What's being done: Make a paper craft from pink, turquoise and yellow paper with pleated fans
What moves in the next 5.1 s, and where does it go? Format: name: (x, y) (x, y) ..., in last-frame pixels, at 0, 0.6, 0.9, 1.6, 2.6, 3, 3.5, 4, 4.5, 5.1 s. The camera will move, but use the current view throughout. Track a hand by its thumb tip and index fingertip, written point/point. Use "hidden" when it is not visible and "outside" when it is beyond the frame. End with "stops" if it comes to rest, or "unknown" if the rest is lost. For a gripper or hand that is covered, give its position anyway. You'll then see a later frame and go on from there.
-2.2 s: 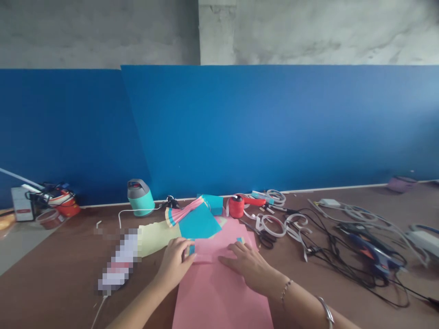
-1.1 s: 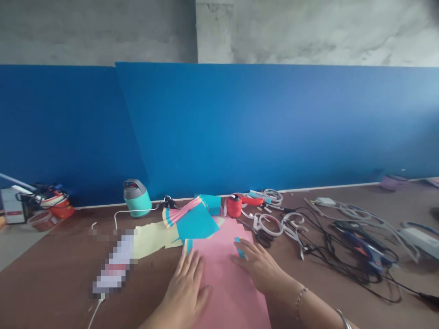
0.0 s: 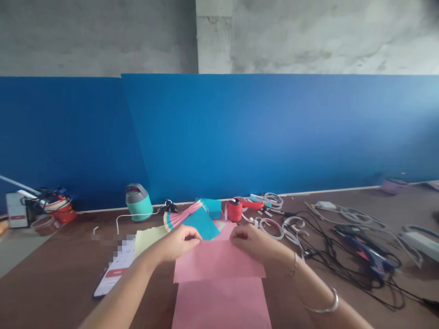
pink pleated paper with turquoise and yellow trim: (219, 259) (217, 269) (217, 258) (217, 226) (216, 262) (214, 259) (216, 260) (217, 259) stops
left hand: (197, 244)/(201, 249) (199, 263)/(200, 265) (190, 250)/(196, 248) (205, 233)/(209, 236) (190, 271)/(193, 277) (187, 265)/(187, 274) (189, 262)/(184, 273) (190, 259)/(182, 271) (190, 258)/(183, 270) (188, 255)/(181, 269)
right hand: (236, 245)/(234, 250) (238, 256)/(234, 261) (246, 254)/(243, 257) (232, 247)/(223, 232) (243, 265)/(241, 270) (240, 253)/(245, 263) (244, 254)/(253, 264) (244, 254)/(254, 260) stops

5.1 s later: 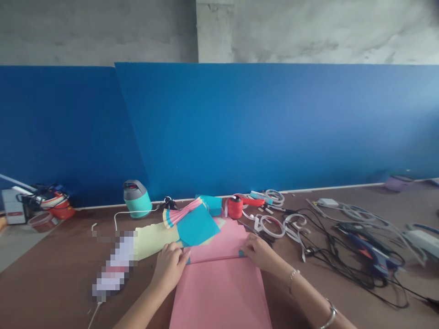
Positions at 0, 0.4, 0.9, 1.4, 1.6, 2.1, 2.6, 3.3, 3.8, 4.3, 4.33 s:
pink pleated paper with turquoise and yellow trim: (215, 253) (215, 254) (215, 254) (215, 254) (215, 254) (215, 255) (215, 255) (214, 255) (215, 256) (213, 242) (212, 236)
left hand: (188, 251)/(180, 265) (189, 253)/(182, 265) (189, 254)/(183, 265) (188, 255)/(182, 264) (186, 255)/(189, 249) (184, 259)/(213, 257) (187, 259)/(217, 257) (177, 268)/(197, 261) (174, 274)/(192, 264) (187, 243)/(193, 243) (186, 239)/(192, 236)
right hand: (244, 247)/(253, 256) (243, 249)/(253, 256) (244, 249)/(251, 256) (244, 249)/(250, 256) (243, 249)/(249, 256) (244, 250)/(248, 257) (245, 250)/(242, 248) (244, 263)/(236, 259) (249, 259)/(236, 252) unknown

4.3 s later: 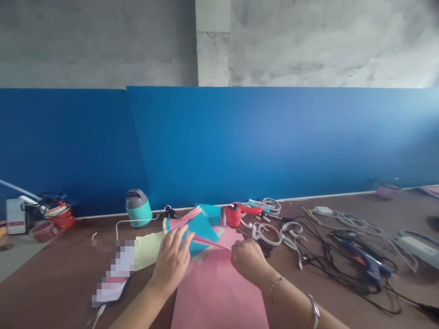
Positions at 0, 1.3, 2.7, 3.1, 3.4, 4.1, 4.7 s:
pink pleated paper with turquoise and yellow trim: (211, 244) (213, 265) stops
left hand: (185, 247)/(191, 244) (191, 272)/(195, 279) (188, 263)/(181, 275) (188, 262)/(181, 275) (188, 262)/(181, 275) stops
right hand: (238, 251)/(238, 257) (233, 268)/(233, 274) (240, 258)/(249, 268) stops

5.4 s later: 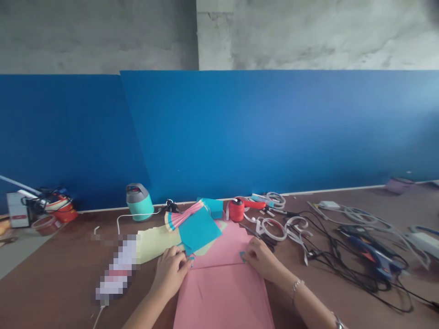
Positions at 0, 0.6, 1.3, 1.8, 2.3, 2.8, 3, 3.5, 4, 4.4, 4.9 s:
pink pleated paper with turquoise and yellow trim: (217, 260) (217, 259) (219, 260) (215, 261) (218, 250) (222, 219) (214, 213) (221, 234) (218, 249) (219, 262) (218, 264)
left hand: (190, 259)/(185, 269) (190, 259)/(184, 269) (200, 266)/(201, 275) (186, 259)/(194, 245) (187, 248)/(196, 243) (213, 234)/(212, 241) (224, 230)/(223, 239) (206, 238)/(210, 244) (211, 257)/(211, 266) (196, 268)/(200, 278) (190, 268)/(193, 273)
right hand: (246, 253)/(254, 260) (245, 253)/(255, 261) (244, 263)/(243, 267) (242, 262)/(243, 268) (244, 242)/(240, 247) (244, 238)/(240, 243) (234, 247)/(227, 248) (233, 240)/(224, 233) (228, 256)/(228, 261) (239, 263)/(239, 270) (247, 263)/(244, 269)

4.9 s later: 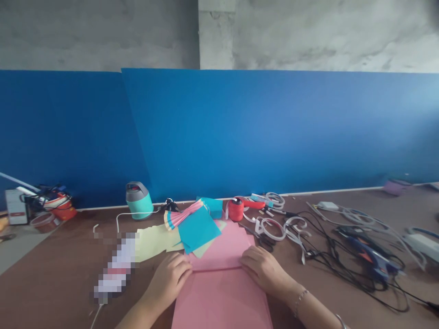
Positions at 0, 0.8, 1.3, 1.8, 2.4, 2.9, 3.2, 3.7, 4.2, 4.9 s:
pink pleated paper with turquoise and yellow trim: (216, 263) (216, 261) (215, 262) (217, 259) (213, 233) (219, 263) (220, 259) (221, 263) (219, 280) (224, 269)
left hand: (188, 267)/(192, 272) (188, 257)/(186, 269) (187, 258)/(181, 268) (204, 270)/(213, 271) (205, 238)/(208, 245) (226, 247)/(228, 259) (228, 249)/(228, 262) (231, 254)/(230, 265) (230, 252)/(235, 266) (231, 254)/(231, 267)
right hand: (246, 262)/(243, 269) (247, 254)/(253, 264) (247, 254)/(251, 258) (247, 256)/(249, 258) (248, 223)/(240, 231) (221, 238)/(215, 244) (224, 238)/(216, 247) (236, 231)/(226, 236) (226, 240)/(217, 249) (227, 239)/(223, 254)

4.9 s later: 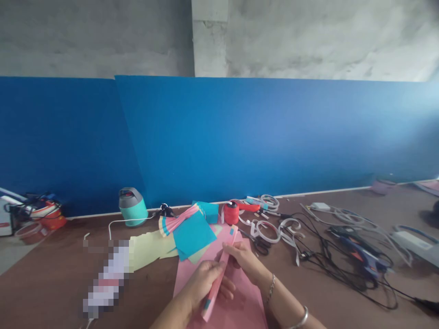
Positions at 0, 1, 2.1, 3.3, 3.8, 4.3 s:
pink pleated paper with turquoise and yellow trim: (219, 274) (225, 263) (216, 258) (219, 275) (225, 283) (224, 284)
left hand: (226, 259)/(227, 272) (226, 271)/(232, 272) (219, 255)/(224, 259) (216, 241)/(218, 238) (220, 236)/(221, 240) (222, 240)/(226, 237)
right hand: (223, 243)/(219, 259) (235, 231)/(227, 241) (230, 238)/(223, 230) (229, 241)/(230, 259) (223, 255)/(222, 271) (223, 253)/(227, 269)

